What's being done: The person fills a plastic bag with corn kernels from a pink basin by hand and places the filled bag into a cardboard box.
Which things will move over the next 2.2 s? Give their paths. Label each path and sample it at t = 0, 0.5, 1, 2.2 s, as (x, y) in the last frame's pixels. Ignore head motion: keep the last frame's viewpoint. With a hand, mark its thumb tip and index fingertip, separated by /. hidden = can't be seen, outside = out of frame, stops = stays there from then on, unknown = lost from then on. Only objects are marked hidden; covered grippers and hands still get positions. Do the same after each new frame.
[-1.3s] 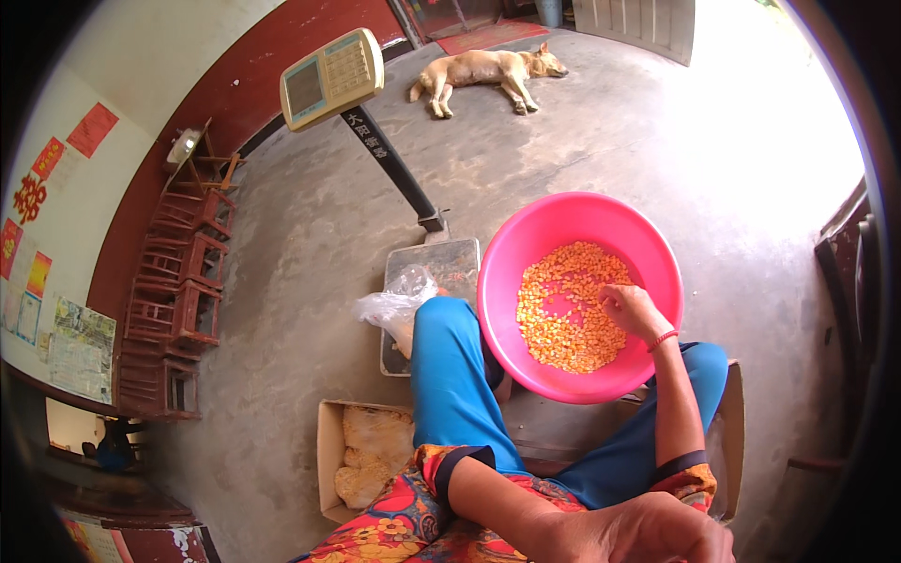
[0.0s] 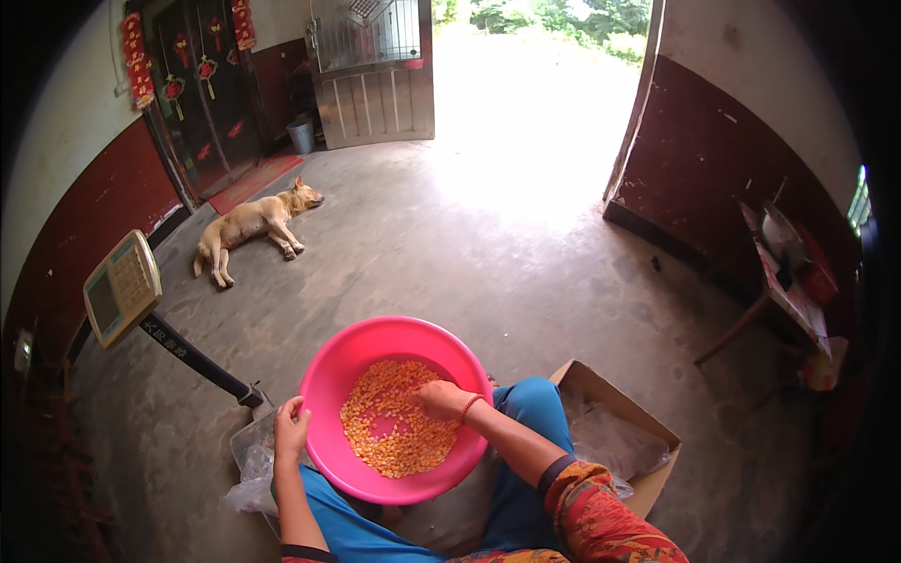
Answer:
right hand: (425, 406)/(417, 403) (466, 366)/(462, 345) (462, 333)/(448, 319) (484, 377)/(491, 375)

